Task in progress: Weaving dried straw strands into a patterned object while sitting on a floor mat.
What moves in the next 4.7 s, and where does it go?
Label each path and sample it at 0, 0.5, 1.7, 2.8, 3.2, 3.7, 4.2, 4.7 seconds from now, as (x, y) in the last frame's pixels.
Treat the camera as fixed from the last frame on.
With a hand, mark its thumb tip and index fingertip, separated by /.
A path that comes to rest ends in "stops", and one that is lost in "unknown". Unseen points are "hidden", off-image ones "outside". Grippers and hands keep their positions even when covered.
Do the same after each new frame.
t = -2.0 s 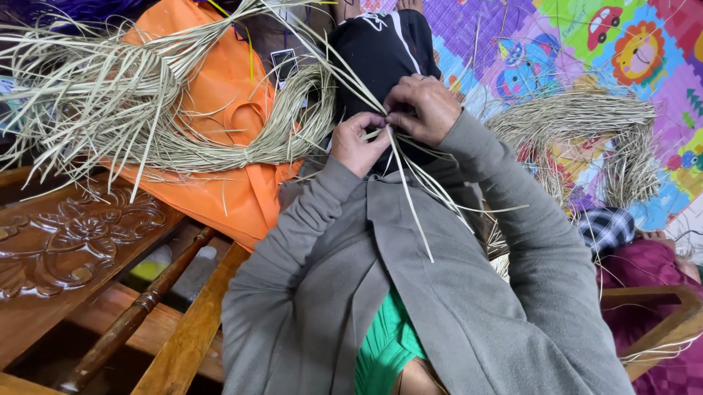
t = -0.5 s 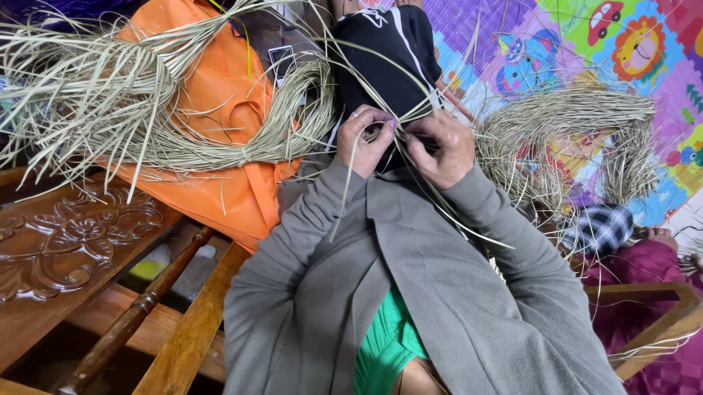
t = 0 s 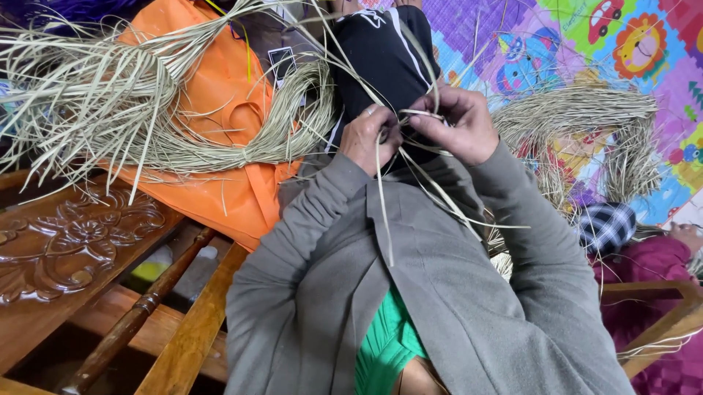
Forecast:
straw weaving with radiating strands: (398, 123) (393, 129) (399, 115) (389, 138) (390, 142) (383, 140) (373, 139) (375, 138)
single dried straw strand: hidden hidden hidden (510, 150) (537, 161) (555, 168) (589, 225) (656, 240)
left hand: (398, 131)/(393, 126) (391, 126)/(394, 127) (402, 125)/(398, 127) (412, 128)/(403, 132) (415, 130)/(406, 136) (412, 136)/(402, 140) (407, 134)/(397, 140) (418, 188)/(398, 184)
right hand: (412, 121)/(414, 112) (413, 135)/(410, 128) (402, 133)/(410, 111) (566, 156)/(566, 152) (600, 174)/(600, 170) (601, 179)/(597, 175) (595, 267)/(578, 267) (564, 215)/(563, 225)

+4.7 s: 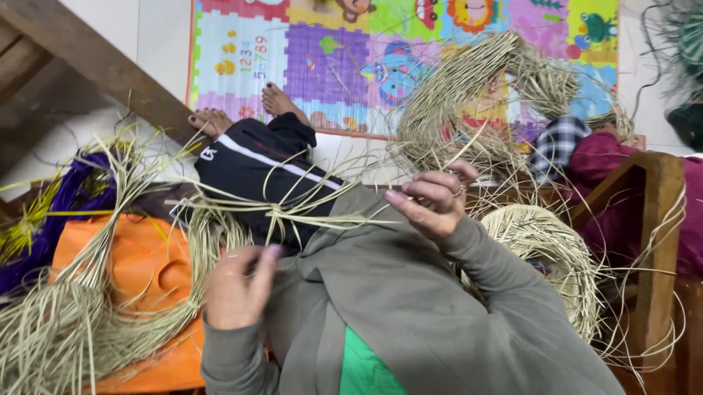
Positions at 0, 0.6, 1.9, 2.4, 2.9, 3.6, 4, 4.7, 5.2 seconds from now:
single dried straw strand: (450, 161) (393, 189) (427, 150) (450, 152) hidden hidden hidden hidden hidden
single dried straw strand: hidden hidden hidden hidden hidden hidden hidden (327, 181) (347, 175)
left hand: (276, 252)/(268, 256) (363, 216)/(365, 210) (358, 219)/(359, 220) (365, 227)/(367, 202) (230, 232)/(212, 234) (217, 215)/(234, 226) (232, 214)/(238, 222) (249, 208)/(249, 217) (252, 208)/(251, 219)
right hand: (387, 189)/(385, 200) (392, 173)/(388, 171) (488, 80)/(488, 76) (514, 73)/(507, 60) (445, 109)/(438, 105) (238, 219)/(234, 209) (227, 224)/(234, 220) (369, 167)/(366, 164) (388, 164)/(387, 162)

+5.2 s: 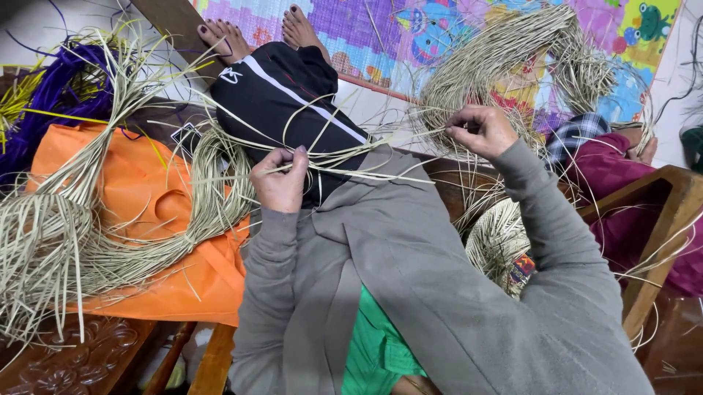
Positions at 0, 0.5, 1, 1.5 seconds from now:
single dried straw strand: (401, 136) (419, 136) (430, 113) hidden
right hand: (449, 133)/(448, 131) (459, 130)/(461, 130) (482, 100)/(478, 101) (455, 141)/(458, 140)

